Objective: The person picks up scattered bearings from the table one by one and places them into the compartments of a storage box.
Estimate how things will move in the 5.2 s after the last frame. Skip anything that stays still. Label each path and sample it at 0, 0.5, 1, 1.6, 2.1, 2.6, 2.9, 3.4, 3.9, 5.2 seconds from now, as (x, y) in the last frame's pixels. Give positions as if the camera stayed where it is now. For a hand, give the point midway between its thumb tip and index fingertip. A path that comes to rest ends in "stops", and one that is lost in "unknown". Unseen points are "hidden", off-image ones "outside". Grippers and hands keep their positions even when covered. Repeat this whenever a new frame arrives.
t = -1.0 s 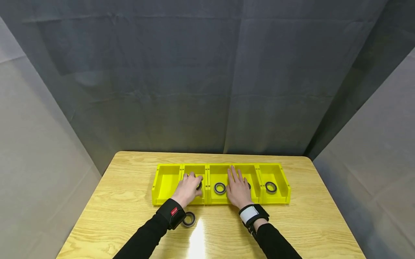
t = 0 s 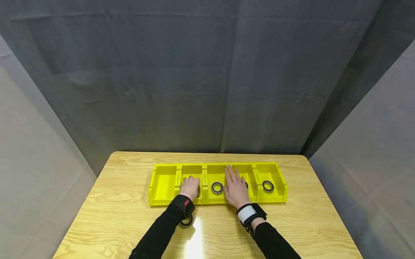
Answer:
left hand: (198, 186) (198, 187) (201, 185) (198, 183) (198, 189) (201, 204) (202, 214) (203, 226) (203, 231) (196, 225)

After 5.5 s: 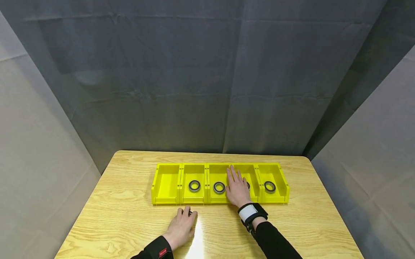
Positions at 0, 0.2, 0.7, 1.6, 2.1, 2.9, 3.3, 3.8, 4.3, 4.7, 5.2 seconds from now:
black and steel ring bearing: (188, 217) (188, 217) (190, 217) (191, 213) (186, 206) (177, 200) (172, 195) (167, 186) (163, 179) (165, 172) (167, 175)
left hand: (195, 221) (195, 220) (197, 221) (198, 214) (193, 207) (184, 199) (180, 194) (174, 183) (170, 176) (172, 169) (175, 173)

